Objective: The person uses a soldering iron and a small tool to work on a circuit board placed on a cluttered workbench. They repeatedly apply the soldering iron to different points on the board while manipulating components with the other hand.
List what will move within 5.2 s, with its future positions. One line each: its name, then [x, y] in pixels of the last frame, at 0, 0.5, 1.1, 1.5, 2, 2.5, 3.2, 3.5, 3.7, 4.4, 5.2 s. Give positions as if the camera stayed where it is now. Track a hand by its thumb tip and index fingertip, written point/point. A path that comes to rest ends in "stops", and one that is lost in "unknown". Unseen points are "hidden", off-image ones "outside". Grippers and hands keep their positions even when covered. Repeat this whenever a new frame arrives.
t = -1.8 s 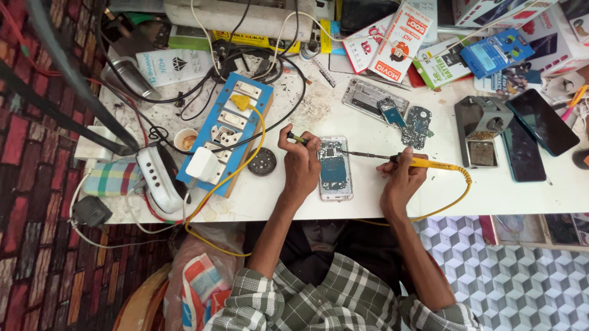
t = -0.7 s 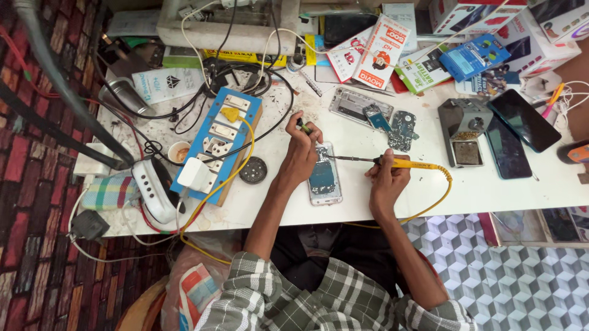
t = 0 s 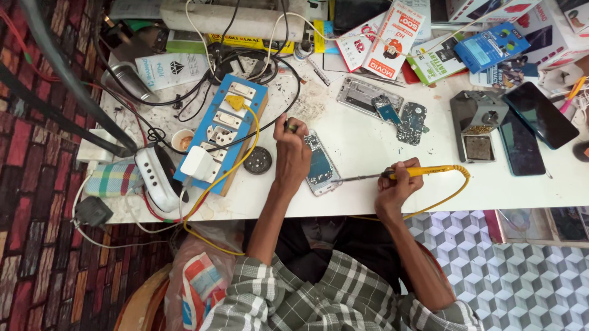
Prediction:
small green and black screwdriver: [292, 128] [293, 128] [289, 145] [291, 147] [297, 140] [291, 144] [299, 141] [311, 141] [312, 139] [317, 145] [322, 144]
left hand: [297, 136]/[285, 116] [299, 132]/[286, 115] [297, 147]/[284, 133] [299, 149]/[285, 133] [305, 140]/[301, 127] [292, 135]/[287, 123] [301, 133]/[296, 120] [314, 133]/[310, 119] [317, 133]/[312, 120] [320, 138]/[311, 120] [325, 139]/[317, 119]
right hand: [401, 162]/[400, 171] [400, 162]/[400, 172] [407, 153]/[406, 165] [416, 155]/[414, 166] [405, 157]/[403, 166] [400, 160]/[396, 167] [403, 157]/[396, 166] [401, 157]/[396, 165] [401, 157]/[396, 165] [398, 155]/[394, 163] [413, 155]/[406, 165]

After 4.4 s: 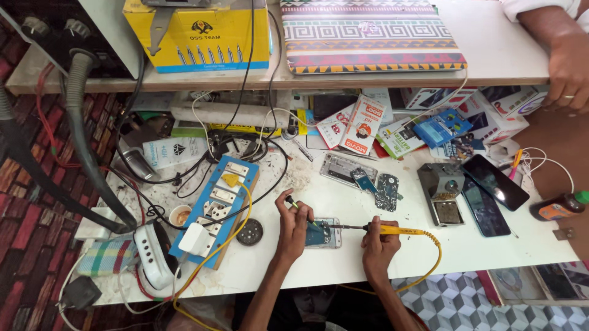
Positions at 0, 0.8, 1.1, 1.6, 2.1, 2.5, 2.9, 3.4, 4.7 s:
yellow soldering iron: [379, 229] [384, 229] [384, 228] [385, 229] [379, 230] [373, 229] [360, 230] [360, 228] [377, 229]
small green and black screwdriver: [302, 213] [306, 213] [308, 207] [291, 216] [285, 209] [281, 207] [281, 209] [282, 208] [291, 204]
left hand: [304, 207]/[295, 191] [309, 207]/[301, 190] [312, 199]/[302, 184] [293, 205]/[289, 193] [285, 197]/[280, 188] [278, 197]/[274, 188] [278, 198]/[273, 190] [279, 198]/[276, 189] [292, 197]/[291, 185]
right hand: [376, 219]/[374, 226] [390, 217]/[385, 227] [388, 217]/[384, 227] [388, 218]/[385, 229] [380, 218]/[377, 230] [370, 219]/[371, 229] [347, 226]/[348, 229] [345, 224]/[345, 225] [379, 218]/[377, 228]

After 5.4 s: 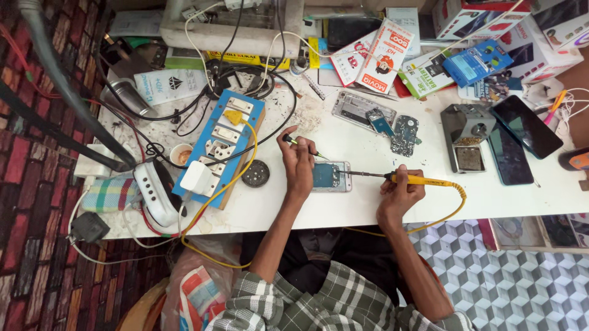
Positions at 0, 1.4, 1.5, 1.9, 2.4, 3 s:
left hand: [301, 138]/[298, 127] [312, 146]/[307, 138] [314, 146]/[308, 137] [313, 147]/[309, 138] [313, 152]/[306, 129] [313, 149]/[299, 129]

